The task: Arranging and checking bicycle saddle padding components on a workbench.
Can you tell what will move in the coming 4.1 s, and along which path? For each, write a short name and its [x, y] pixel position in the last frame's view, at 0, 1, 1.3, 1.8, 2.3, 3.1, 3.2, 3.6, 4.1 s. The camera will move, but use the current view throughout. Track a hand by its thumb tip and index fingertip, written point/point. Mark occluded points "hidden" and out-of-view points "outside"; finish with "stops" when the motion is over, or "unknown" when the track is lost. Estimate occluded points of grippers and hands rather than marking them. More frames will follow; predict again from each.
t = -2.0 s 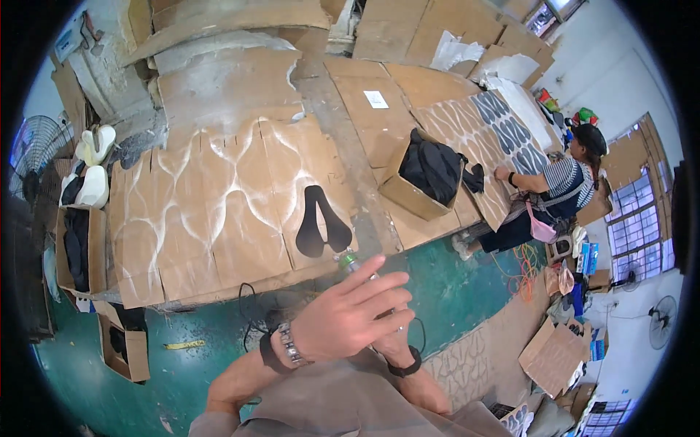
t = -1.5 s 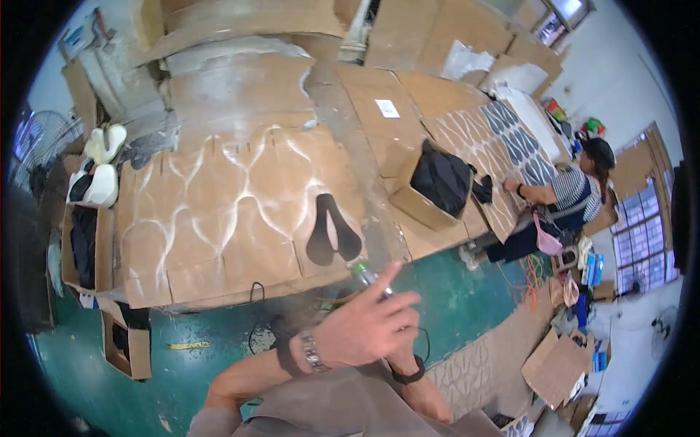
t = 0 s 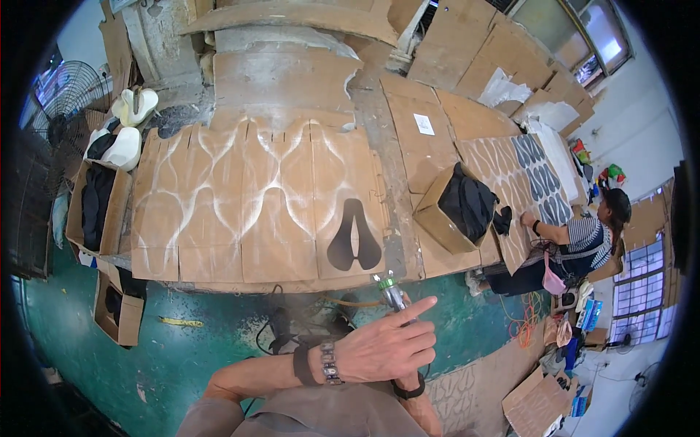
metal spray gun with green nozzle ring: hidden [440, 286] [437, 287] [421, 284] [403, 286] [396, 287] stops
left hand: [414, 355]/[413, 354] [446, 345]/[457, 333] [445, 346]/[457, 332] [441, 345]/[440, 336] [418, 347]/[422, 341] [406, 351]/[416, 343] stops

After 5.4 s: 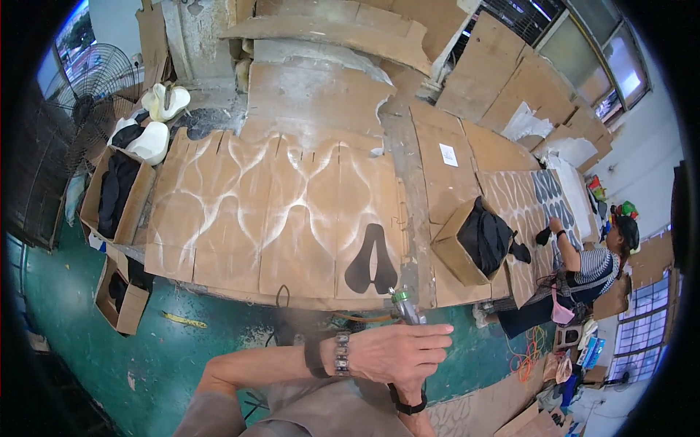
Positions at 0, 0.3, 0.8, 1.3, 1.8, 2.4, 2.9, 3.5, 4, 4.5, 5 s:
metal spray gun with green nozzle ring: [408, 311] [408, 311] [406, 315] [406, 320] [399, 323] [450, 325] [490, 293] [459, 306] [451, 306] [450, 315] [470, 341]
left hand: [413, 372]/[436, 359] [411, 371]/[435, 358] [408, 370]/[428, 359] [410, 377]/[428, 366] [402, 380]/[417, 365] [418, 367]/[428, 355] [447, 341]/[443, 340] [433, 339]/[436, 335] [422, 340]/[430, 335] [420, 346]/[430, 341] [386, 322]/[392, 304]

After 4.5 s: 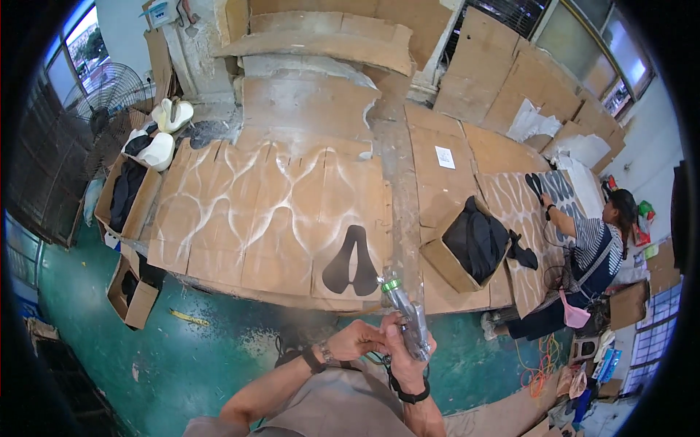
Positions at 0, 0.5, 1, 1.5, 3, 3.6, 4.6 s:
metal spray gun with green nozzle ring: [409, 317] [432, 348] [471, 316] [484, 272] [452, 363] [459, 362] [460, 361]
left hand: [380, 349]/[392, 344] [359, 323]/[366, 305] [368, 328]/[368, 315] [442, 353]/[446, 336] [357, 322]/[355, 292] [356, 323]/[356, 292] [376, 330]/[366, 320]
right hand: [387, 327]/[403, 299] [420, 354]/[434, 327] [458, 320]/[454, 313] [470, 275]/[468, 268] [442, 373]/[450, 343] [451, 371]/[457, 344] [453, 372]/[459, 345]

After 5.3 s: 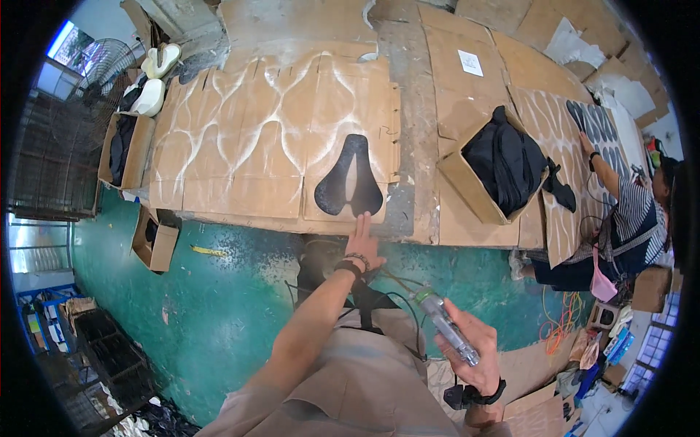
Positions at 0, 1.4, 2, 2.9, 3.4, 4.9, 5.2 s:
metal spray gun with green nozzle ring: [446, 324] [444, 331] [438, 320] [459, 322] [466, 322] [455, 331] [456, 337]
left hand: [383, 260]/[371, 245] [378, 262]/[365, 242] [357, 264]/[358, 248] [314, 238]/[307, 214] [309, 240]/[299, 205] [303, 244]/[296, 206] [304, 244]/[295, 206]
right hand: [440, 346]/[444, 304] [438, 351]/[453, 299] [443, 345]/[452, 296] [447, 337]/[460, 302] [452, 334]/[465, 301] [446, 343]/[460, 309] [449, 346]/[460, 313]

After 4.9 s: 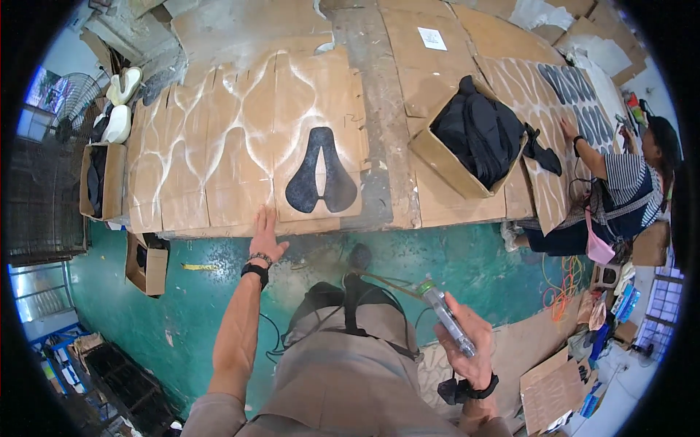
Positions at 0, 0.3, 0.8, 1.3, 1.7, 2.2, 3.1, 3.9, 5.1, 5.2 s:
metal spray gun with green nozzle ring: [446, 318] [449, 324] [445, 325] [447, 280] [441, 298] [454, 305] [408, 286] [397, 314] [393, 293] [393, 293]
right hand: [439, 331]/[447, 294] [443, 334]/[449, 298] [441, 338]/[443, 300] [436, 297]/[446, 258] [434, 310]/[439, 272] [444, 318]/[451, 284] [409, 298]/[408, 260] [384, 317]/[385, 291] [398, 322]/[392, 284] [395, 325]/[390, 288]

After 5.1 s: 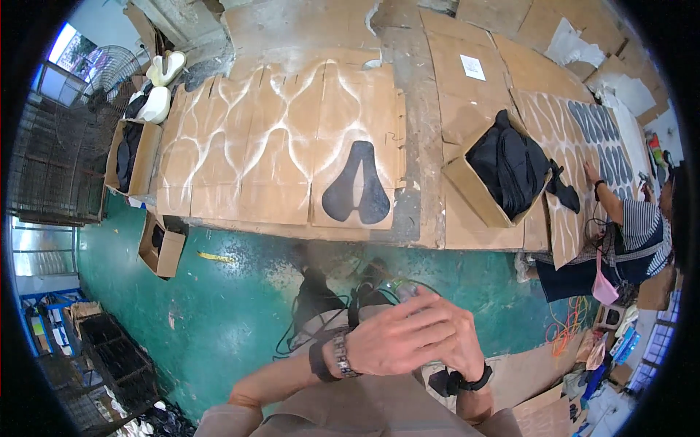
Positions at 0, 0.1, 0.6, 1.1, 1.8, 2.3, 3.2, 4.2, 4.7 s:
metal spray gun with green nozzle ring: [421, 304] [421, 303] [437, 315] [437, 313] [438, 289] [478, 248] [450, 314] [472, 323] [471, 309]
left hand: [429, 351]/[457, 335] [428, 350]/[456, 331] [431, 340]/[450, 319] [336, 289]/[339, 276] [389, 306]/[391, 297] [438, 321]/[440, 310] [361, 293]/[363, 279] [282, 315]/[287, 311] [281, 302]/[284, 298]
right hand: [420, 331]/[420, 296] [418, 333]/[417, 300] [424, 329]/[430, 294] [429, 327]/[434, 291] [428, 303]/[439, 267] [463, 260]/[455, 252] [440, 321]/[450, 291] [459, 332]/[468, 305] [459, 318]/[470, 292]

